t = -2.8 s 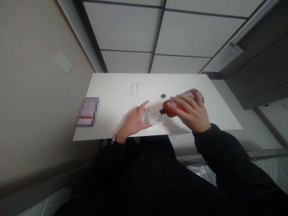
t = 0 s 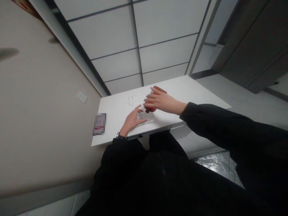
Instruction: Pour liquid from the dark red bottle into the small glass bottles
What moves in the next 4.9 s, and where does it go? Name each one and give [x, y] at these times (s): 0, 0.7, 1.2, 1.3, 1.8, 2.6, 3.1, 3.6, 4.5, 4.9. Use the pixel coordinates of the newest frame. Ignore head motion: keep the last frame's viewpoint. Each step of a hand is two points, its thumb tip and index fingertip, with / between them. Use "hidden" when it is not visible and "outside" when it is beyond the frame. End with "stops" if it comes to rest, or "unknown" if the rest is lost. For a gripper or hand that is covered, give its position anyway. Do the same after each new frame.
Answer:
dark red bottle: [154, 100] [158, 108] [148, 102] stops
black bottle cap: [152, 99] [152, 99] [152, 99] [152, 99] [152, 99] [152, 99] [152, 99] [152, 99] [147, 91] [147, 93]
small square glass bottle: [141, 118] [135, 114] [131, 108] stops
small square glass bottle: [150, 118] [144, 113] [140, 107] stops
left hand: [147, 120]/[141, 105] [141, 117]/[136, 103] [137, 111]/[133, 98] [137, 111]/[133, 99] [138, 111]/[135, 101] [130, 101]/[131, 98] [130, 101]/[129, 97] stops
right hand: [151, 104]/[144, 108] [155, 113]/[160, 101] [150, 104]/[152, 94] [158, 98]/[156, 92] [154, 101]/[151, 101] [185, 107]/[185, 104] [181, 105]/[180, 101] [167, 103]/[164, 99] [147, 94]/[146, 92] [148, 97]/[147, 94]

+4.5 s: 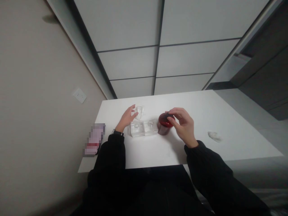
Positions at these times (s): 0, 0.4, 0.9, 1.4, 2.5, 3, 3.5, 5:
white pump top with tube: [137, 110] [137, 110] [137, 110] [137, 110] [135, 110] [126, 113] [134, 127] [131, 128]
left hand: [137, 113]/[136, 105] [137, 114]/[136, 105] [137, 114]/[136, 106] [138, 114]/[136, 106] [138, 109]/[136, 105] [131, 116]/[128, 107] [142, 133]/[136, 117] [143, 133]/[135, 123]
right hand: [167, 118]/[167, 115] [167, 120]/[167, 116] [167, 119]/[167, 111] [166, 121]/[170, 112] [166, 121]/[162, 118] [194, 128]/[186, 123] [180, 127]/[179, 121] [133, 130]/[134, 122]

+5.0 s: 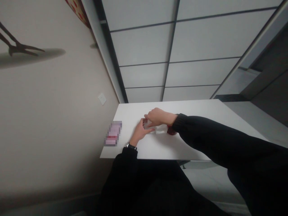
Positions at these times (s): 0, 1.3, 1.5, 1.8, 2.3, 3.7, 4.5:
white pump top with tube: [153, 112] [153, 112] [153, 109] [159, 106] [168, 112] [160, 122] [159, 123]
left hand: [155, 129]/[148, 121] [155, 130]/[147, 116] [158, 129]/[147, 110] [159, 132]/[153, 111] [157, 131]/[151, 111] stops
right hand: [148, 125]/[148, 120] [162, 108]/[156, 107] [159, 112]/[153, 111] [160, 108]/[158, 107] [171, 114]/[168, 114] [160, 126]/[159, 120] [159, 126]/[159, 123]

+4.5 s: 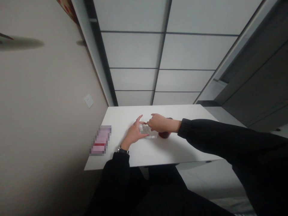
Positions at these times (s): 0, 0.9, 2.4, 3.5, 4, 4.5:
left hand: [149, 135]/[143, 115] [153, 123]/[152, 111] [176, 127]/[174, 121] [164, 121]/[168, 121] [144, 131]/[138, 118] [145, 135]/[141, 128]
right hand: [151, 130]/[151, 127] [165, 127]/[166, 118] [166, 130]/[167, 121] [164, 131]/[167, 118] [165, 130]/[167, 120] [166, 132]/[165, 121]

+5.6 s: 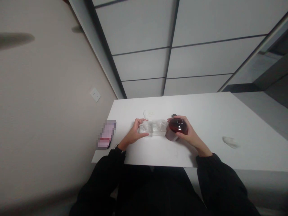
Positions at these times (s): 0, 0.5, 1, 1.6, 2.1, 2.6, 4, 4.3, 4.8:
white pump top with tube: [143, 126] [142, 126] [143, 106] [145, 108] stops
white pump top with tube: [159, 124] [159, 124] [159, 124] [159, 124] [159, 123] [156, 123] [156, 121] [156, 112] [157, 111]
left hand: [148, 134]/[145, 122] [147, 133]/[145, 119] [144, 108]/[140, 99] [146, 107]/[146, 104] [162, 133]/[168, 120] [160, 133]/[161, 122] [161, 127]/[167, 117] [161, 116]/[161, 109] [162, 114]/[163, 108]

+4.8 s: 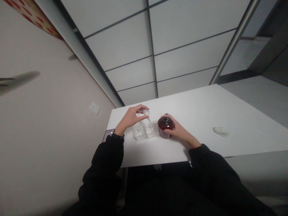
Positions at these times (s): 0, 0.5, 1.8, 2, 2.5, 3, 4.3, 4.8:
dark red bottle: [166, 127] [166, 126] [162, 146] [160, 145] [157, 145] stops
small square glass bottle: [140, 133] [140, 133] [139, 138] [135, 141] [136, 145] [137, 141] [139, 138] [140, 137]
white pump top with tube: [146, 114] [143, 109] [145, 114] stops
left hand: [149, 116]/[150, 111] [145, 109]/[145, 105] [144, 144]/[136, 132] [141, 149]/[132, 135] [140, 155]/[134, 134] [141, 150]/[136, 129] [143, 148]/[142, 128] [143, 147]/[142, 128]
right hand: [162, 131]/[161, 119] [162, 131]/[161, 118] [157, 153]/[160, 134] [155, 154]/[157, 134] [152, 155]/[155, 134] stops

